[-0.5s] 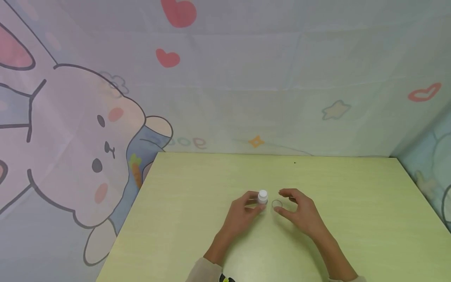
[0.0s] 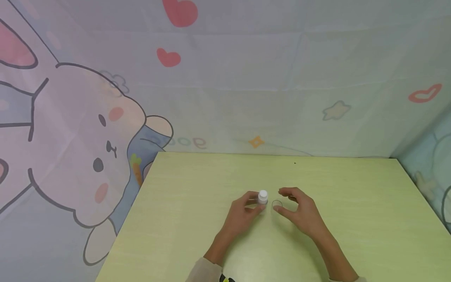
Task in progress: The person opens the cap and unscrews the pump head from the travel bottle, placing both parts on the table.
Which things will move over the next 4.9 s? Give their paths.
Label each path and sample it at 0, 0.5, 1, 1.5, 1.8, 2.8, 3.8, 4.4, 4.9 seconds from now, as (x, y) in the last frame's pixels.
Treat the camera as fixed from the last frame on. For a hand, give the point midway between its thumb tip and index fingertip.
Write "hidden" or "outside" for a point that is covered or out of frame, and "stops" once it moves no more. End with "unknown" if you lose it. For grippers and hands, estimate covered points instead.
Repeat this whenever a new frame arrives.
right hand: (272, 195) (269, 196) (267, 195) (265, 195) (263, 195) stops

